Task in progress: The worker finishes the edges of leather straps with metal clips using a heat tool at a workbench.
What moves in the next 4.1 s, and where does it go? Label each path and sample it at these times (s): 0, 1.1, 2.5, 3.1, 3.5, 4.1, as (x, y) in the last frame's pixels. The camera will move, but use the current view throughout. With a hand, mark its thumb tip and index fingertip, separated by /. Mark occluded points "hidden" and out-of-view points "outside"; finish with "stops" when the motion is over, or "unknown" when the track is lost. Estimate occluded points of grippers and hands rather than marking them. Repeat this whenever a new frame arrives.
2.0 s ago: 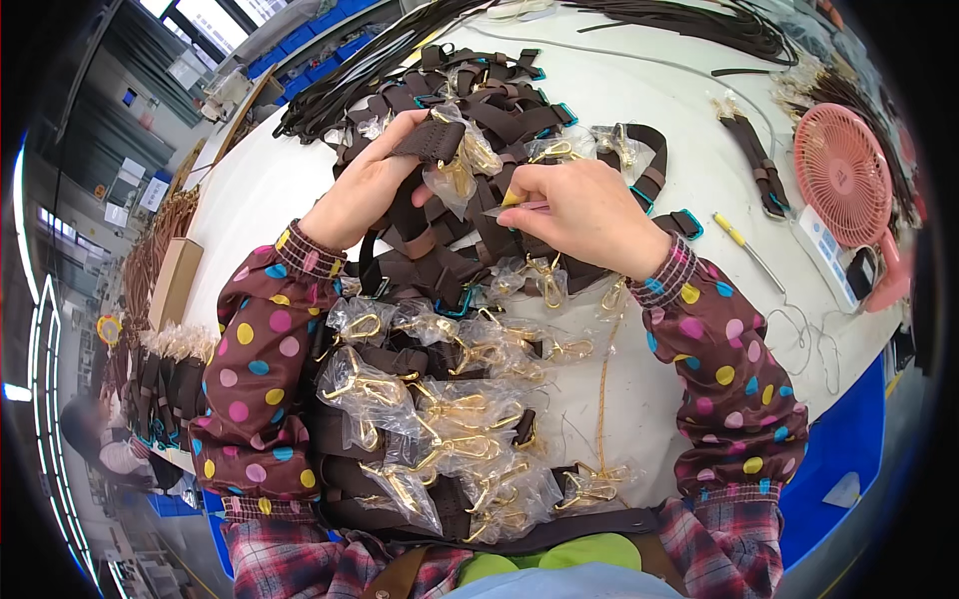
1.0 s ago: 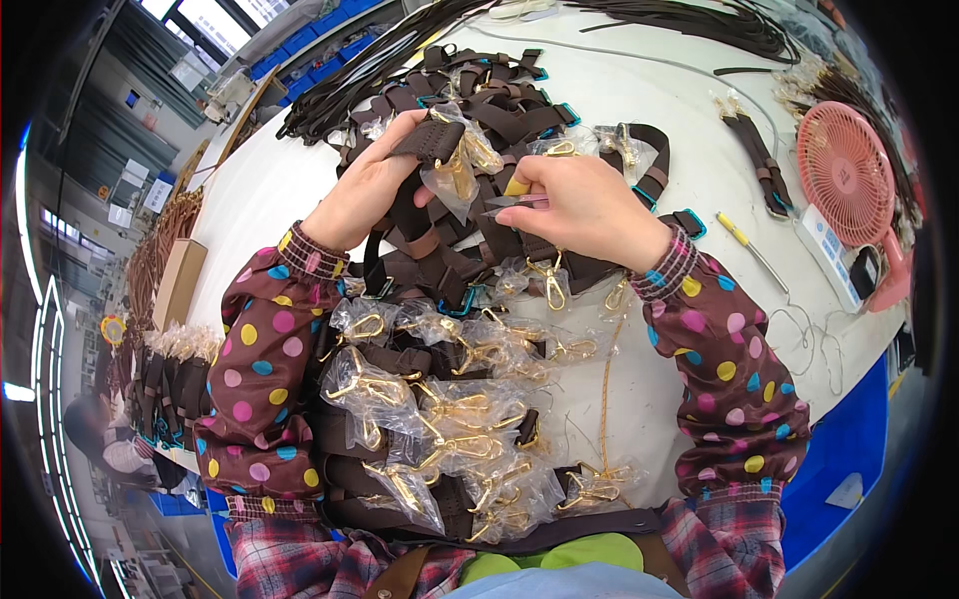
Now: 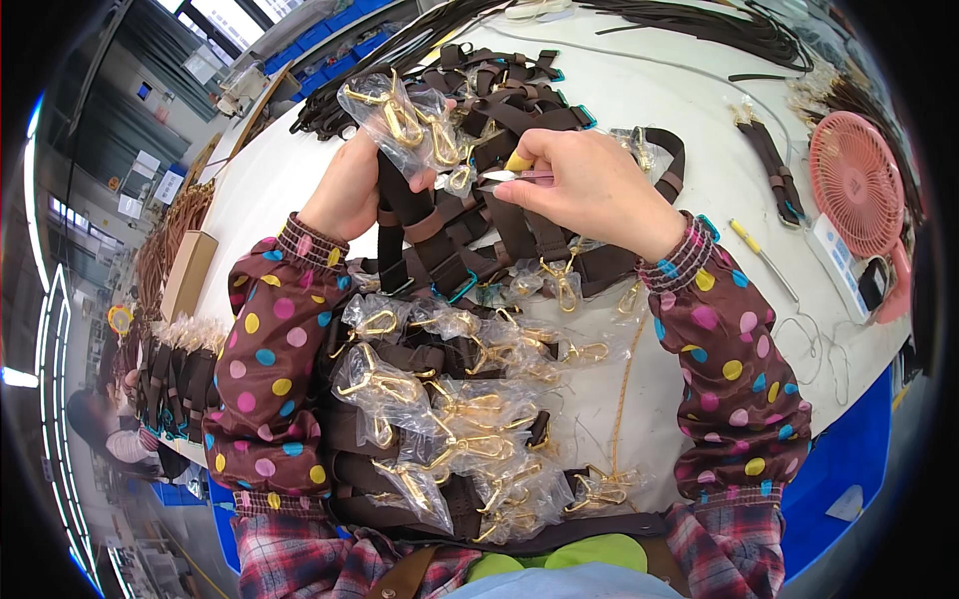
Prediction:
pink thread snips on orange cord: (517, 175) (480, 139) (496, 144) (553, 163) (546, 244) (625, 217)
brown straps with wrapped gold clips: (400, 157) (376, 171) (382, 173) (259, 144) (408, 167) (531, 159)
left hand: (392, 97)/(447, 107) (362, 96)/(426, 115) (367, 88)/(434, 105) (212, 61)/(290, 19) (400, 178)/(407, 141) (556, 176)/(522, 147)
right hand: (502, 192)/(529, 174) (470, 149)/(485, 126) (482, 160)/(496, 136) (531, 181)/(554, 154) (540, 257)/(552, 216) (612, 223)/(623, 194)

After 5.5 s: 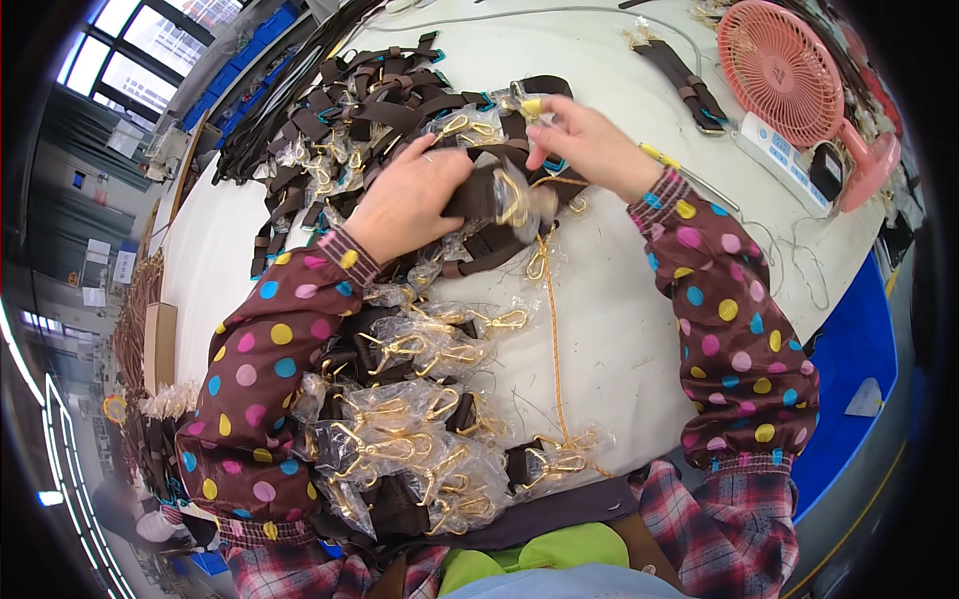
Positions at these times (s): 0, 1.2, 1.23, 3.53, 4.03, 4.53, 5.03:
pink thread snips on orange cord: (542, 132) (523, 206) (531, 214) (295, 211) (426, 163) (449, 169) (464, 156)
brown straps with wrapped gold clips: (482, 195) (433, 231) (433, 234) (197, 300) (316, 368) (309, 382) (309, 382)
brown straps with wrapped gold clips: hidden hidden hidden hidden hidden (333, 211) (318, 189)
left hand: (457, 213)/(468, 168) (405, 245)/(432, 232) (400, 241)/(424, 223) (177, 279)/(171, 250) (287, 411)/(283, 349) (313, 192)/(357, 172) (309, 185)/(317, 174)
right hand: (527, 128)/(523, 119) (532, 196)/(537, 189) (529, 212)/(532, 198) (303, 221)/(310, 197) (424, 180)/(438, 150) (445, 186)/(460, 160) (453, 173)/(468, 144)

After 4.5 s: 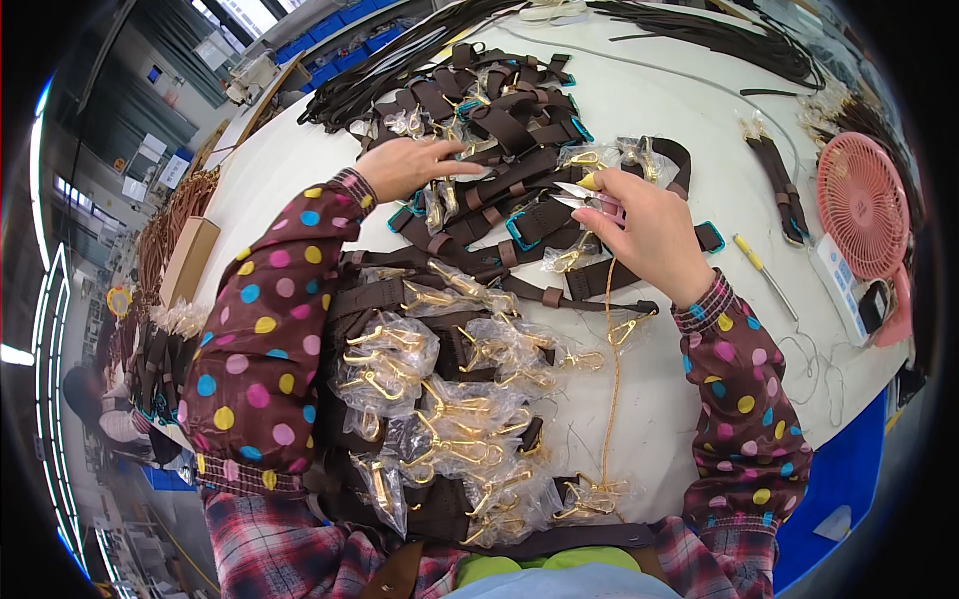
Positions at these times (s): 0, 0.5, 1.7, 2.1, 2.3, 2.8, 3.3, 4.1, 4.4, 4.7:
pink thread snips on orange cord: (590, 201) (607, 195) (678, 188) (661, 178) (675, 188) (664, 208) (657, 205) (560, 156) (550, 166) (520, 152)
brown straps with wrapped gold clips: (442, 192) (440, 165) (424, 65) (340, 78) (443, 92) (491, 150) (484, 134) (465, 131) (469, 132) (453, 126)
left hand: (427, 166)/(480, 164) (430, 158)/(442, 151) (459, 60)/(458, 46) outside (442, 11)/(451, 12) (479, 154)/(488, 140) (489, 162)/(479, 132) (483, 145)/(468, 115) (487, 149)/(475, 117) (476, 139)/(462, 109)
right hand: (581, 215)/(602, 197) (593, 206)/(613, 185) (658, 191)/(678, 172) (633, 187)/(658, 164) (657, 199)/(671, 191) (644, 213)/(659, 199) (633, 214)/(653, 199) (550, 168)/(574, 152) (538, 173)/(563, 160) (511, 164)/(536, 150)

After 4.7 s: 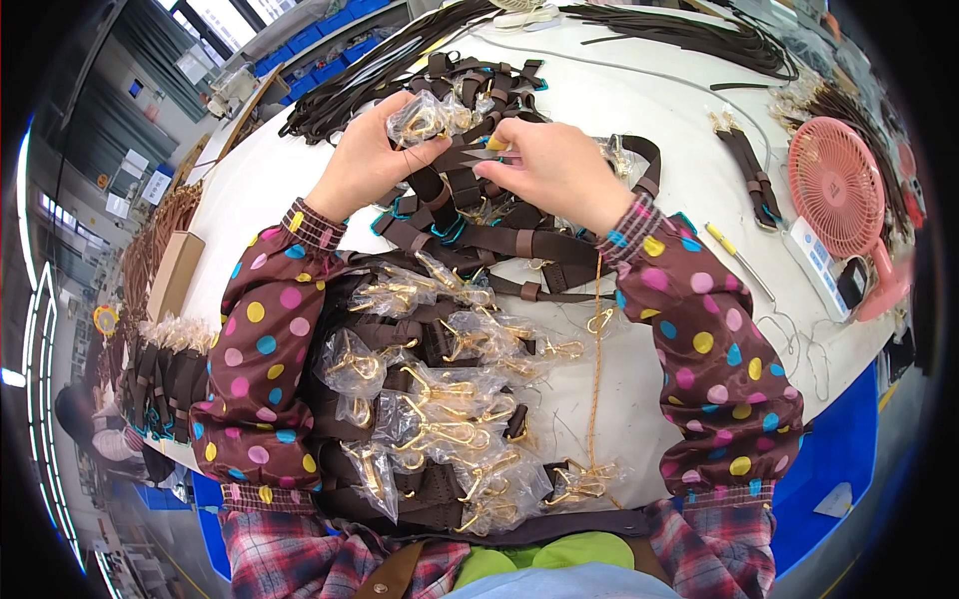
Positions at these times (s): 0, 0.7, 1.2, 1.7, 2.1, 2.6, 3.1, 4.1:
pink thread snips on orange cord: (491, 156) (495, 154) (612, 156) (665, 163) (698, 204) (728, 251) (713, 248) (719, 250)
brown straps with wrapped gold clips: (427, 135) (419, 128) (563, 201) (607, 208) (586, 216) (529, 108) (607, 300) (214, 146)
left hand: (449, 146)/(435, 118) (431, 132)/(417, 110) (565, 222)/(578, 162) (631, 249)/(637, 143) (559, 197)/(587, 181) (547, 138)/(557, 77) (578, 293)/(604, 274) (233, 174)/(231, 116)
right hand: (483, 168)/(507, 154) (481, 165)/(502, 158) (608, 160)/(593, 178) (640, 154)/(623, 158) unknown

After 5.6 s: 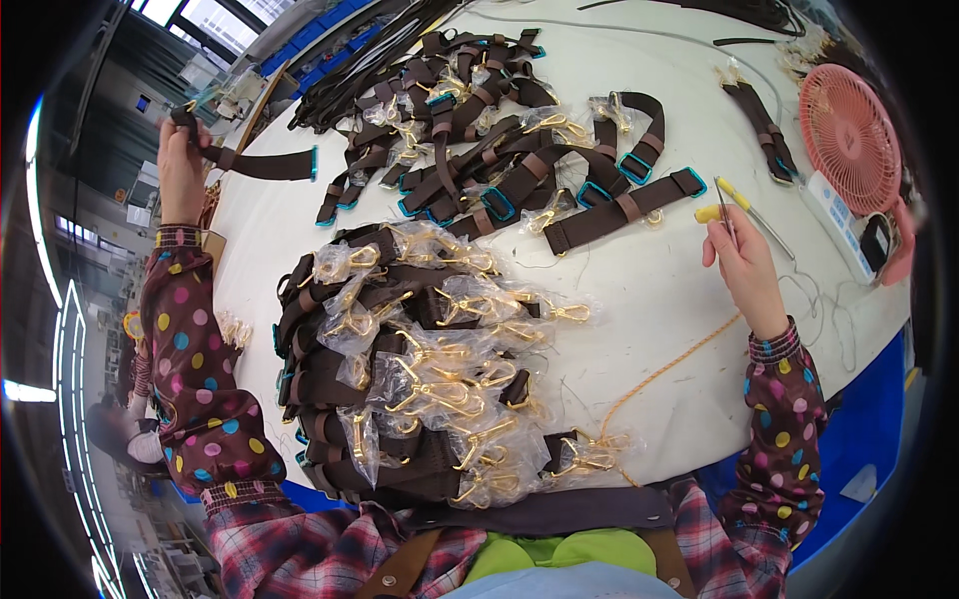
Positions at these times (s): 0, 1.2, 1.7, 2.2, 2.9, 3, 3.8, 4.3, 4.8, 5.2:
pink thread snips on orange cord: (725, 214) (673, 207) (535, 132) (417, 17) (563, 188) (552, 195) hidden hidden hidden (825, 361)
tangled heap of brown straps: (465, 138) (465, 138) (467, 126) (405, 83) (445, 105) stops
single brown strap with teal buckle: (625, 210) (625, 210) (625, 210) (625, 210) (555, 193) (550, 194) hidden hidden hidden hidden
left hand: (186, 127)/(197, 114) (431, 186)/(444, 168) (482, 211)/(469, 133) (363, 43)/(342, 17) (405, 186)/(405, 162) (418, 198)/(415, 170) (402, 196)/(396, 196) (422, 186)/(419, 206) (334, 158)/(338, 152) (239, 348)/(245, 322)
right hand: (708, 223)/(701, 224) (662, 213)/(665, 183) (507, 144)/(528, 122) (389, 49)/(404, 18) (572, 196)/(560, 184) (566, 206)/(551, 186) (465, 174)/(438, 167) (538, 136)/(518, 120) unknown

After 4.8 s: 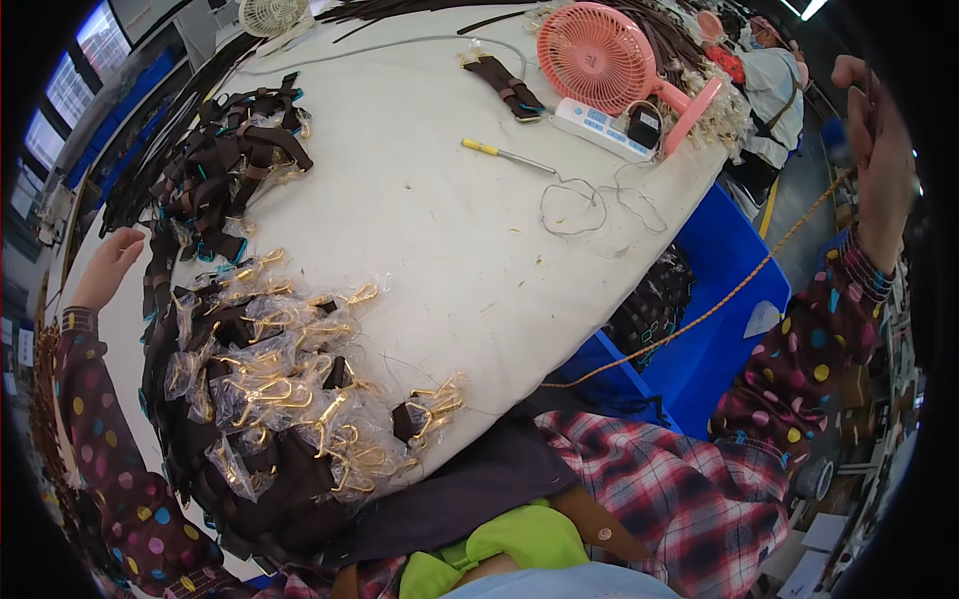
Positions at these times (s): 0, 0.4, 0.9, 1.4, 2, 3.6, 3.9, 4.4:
pink thread snips on orange cord: hidden (633, 235) (601, 252) stops
stack of brown straps with gold clips: (262, 401) (262, 401) (262, 401) (262, 400) (237, 325) (244, 313) (245, 306) (241, 324)
left hand: (137, 247)/(139, 242) (120, 461)/(114, 433) (203, 515)/(166, 484) (182, 404)/(161, 376) (150, 339)/(125, 322) (145, 252)/(148, 208) (159, 282)/(155, 231) (292, 462)/(247, 394)

